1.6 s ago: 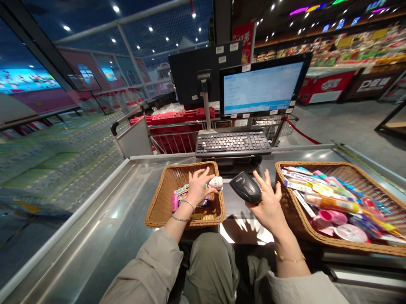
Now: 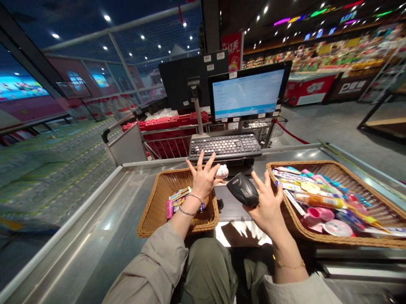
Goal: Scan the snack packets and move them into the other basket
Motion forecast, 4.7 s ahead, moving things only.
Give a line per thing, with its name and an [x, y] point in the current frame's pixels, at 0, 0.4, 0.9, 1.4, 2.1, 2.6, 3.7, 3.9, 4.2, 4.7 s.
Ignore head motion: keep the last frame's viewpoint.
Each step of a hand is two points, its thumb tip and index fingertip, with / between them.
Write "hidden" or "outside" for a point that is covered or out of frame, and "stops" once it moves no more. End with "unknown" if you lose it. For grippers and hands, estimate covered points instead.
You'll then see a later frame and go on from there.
black barcode scanner: [243, 190] [243, 190] [243, 190] [243, 190] [244, 190] [245, 189] [258, 184] [265, 184] [279, 183] [330, 189]
small white candy container: [222, 171] [222, 171] [223, 172] [223, 171] [222, 172] [221, 171] [236, 169] [239, 168] [247, 167] [274, 169]
right hand: [248, 199]/[246, 193] [248, 199]/[246, 193] [247, 199]/[245, 193] [247, 199]/[244, 193] [247, 200]/[244, 190] [249, 199]/[245, 190] [258, 194]/[259, 187] [262, 193]/[265, 185] [275, 192]/[278, 183] [314, 192]/[353, 180]

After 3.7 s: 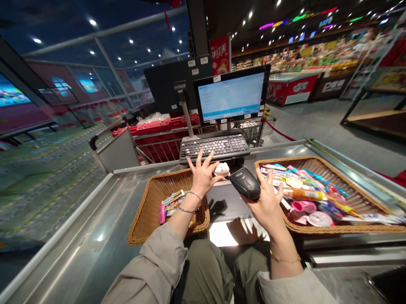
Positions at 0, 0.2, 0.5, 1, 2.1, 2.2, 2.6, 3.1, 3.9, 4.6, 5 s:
black barcode scanner: [245, 183] [251, 182] [264, 181] [307, 183] [307, 184] [297, 183] [257, 181] [226, 192] [216, 187] [221, 187] [221, 187]
small white candy container: [224, 169] [227, 169] [234, 167] [259, 167] hidden hidden hidden hidden hidden hidden hidden
right hand: [244, 192]/[245, 186] [248, 191]/[251, 183] [260, 189]/[263, 180] [293, 187]/[326, 174] [292, 188]/[317, 174] [284, 187]/[305, 173] [249, 188]/[257, 175] [226, 200]/[227, 196] [218, 200]/[218, 193] [221, 198]/[223, 193] [221, 197]/[224, 192]

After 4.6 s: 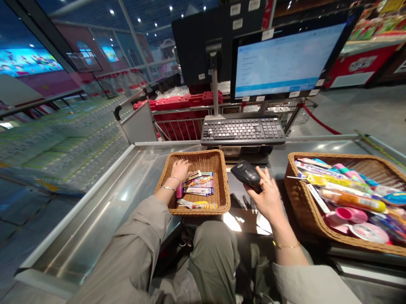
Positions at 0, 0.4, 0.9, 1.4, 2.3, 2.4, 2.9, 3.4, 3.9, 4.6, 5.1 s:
black barcode scanner: [246, 174] [247, 174] [249, 175] [250, 175] [257, 173] stops
pink candy case: [180, 191] [180, 191] [180, 190] [184, 178] [227, 162] [230, 162] [238, 158] [243, 157] stops
left hand: [192, 173]/[192, 166] [181, 189]/[185, 182] [179, 180]/[180, 184] [180, 173]/[182, 175] [218, 163]/[220, 158] [220, 163]/[222, 158] [229, 160]/[230, 156] [233, 159]/[234, 156] stops
right hand: [245, 185]/[248, 180] [246, 185]/[248, 180] [248, 185]/[250, 180] [250, 186]/[252, 176] [256, 185]/[258, 176] [257, 185]/[258, 176] [259, 185]/[261, 175] [258, 187]/[260, 178] stops

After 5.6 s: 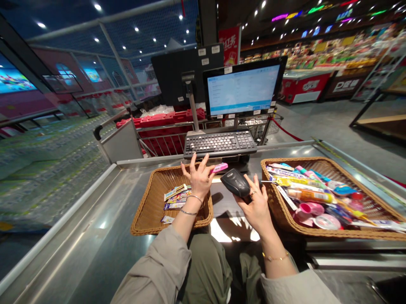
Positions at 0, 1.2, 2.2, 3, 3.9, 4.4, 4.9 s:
black barcode scanner: [235, 182] [235, 184] [252, 180] [287, 178] [302, 181] [311, 182] [255, 176]
pink candy case: [219, 168] [216, 166] [226, 163] [254, 159] [317, 161] [336, 177] [336, 177]
left hand: [214, 170]/[214, 169] [211, 170]/[213, 167] [223, 167]/[223, 164] [255, 161]/[254, 157] [316, 159]/[332, 149] [259, 170]/[261, 158] [195, 183]/[195, 172]
right hand: [236, 195]/[237, 185] [236, 196]/[237, 187] [249, 192]/[256, 177] [277, 188]/[296, 177] unknown

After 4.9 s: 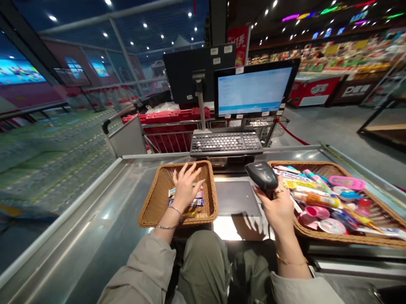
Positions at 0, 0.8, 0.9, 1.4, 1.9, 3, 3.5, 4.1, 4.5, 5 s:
black barcode scanner: [262, 177] [221, 179] [220, 180] [220, 180] [221, 181] [224, 182] [227, 181] [235, 180] stops
white, blue and brown snack stick packet: [173, 192] [173, 192] [173, 192] [173, 192] [181, 184] [183, 175] [196, 172] [207, 170] [215, 169] [215, 169]
left hand: [201, 180]/[201, 170] [180, 187]/[180, 176] [179, 187]/[180, 177] [176, 191]/[178, 184] [176, 194]/[175, 192] [178, 183]/[180, 175] [189, 181]/[190, 170] unknown
right hand: [255, 187]/[262, 177] [220, 189]/[224, 187] [219, 189]/[223, 187] [219, 189]/[223, 188] [221, 190]/[224, 188] [225, 191]/[228, 188] [231, 192]/[233, 187] [241, 191]/[241, 185] [242, 194]/[242, 185] [240, 196]/[240, 186]

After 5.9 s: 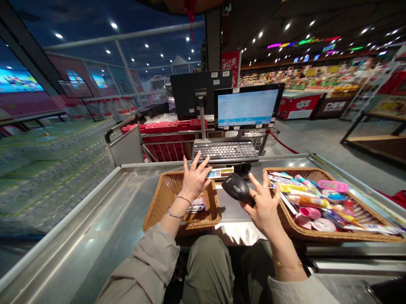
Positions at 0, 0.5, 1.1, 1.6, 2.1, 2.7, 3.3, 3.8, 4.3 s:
black barcode scanner: [237, 187] [237, 187] [245, 184] [257, 185] [276, 184] [294, 183] [326, 190] [335, 193] [305, 186]
white, blue and brown snack stick packet: [221, 172] [221, 173] [227, 171] [238, 170] [257, 170] [278, 171] [300, 175] [306, 179] hidden
left hand: [210, 179]/[213, 169] [211, 179]/[213, 169] [217, 179]/[219, 168] [227, 178]/[229, 167] [246, 178]/[247, 167] [266, 179]/[266, 168] [287, 180]/[291, 170] [304, 177]/[302, 161] [273, 182]/[267, 166]
right hand: [242, 198]/[242, 191] [243, 198]/[244, 192] [250, 195]/[250, 190] [262, 197]/[261, 191] [278, 195]/[278, 190] [290, 195]/[296, 187] [312, 195]/[335, 190] [324, 197]/[345, 194] [297, 194]/[306, 188]

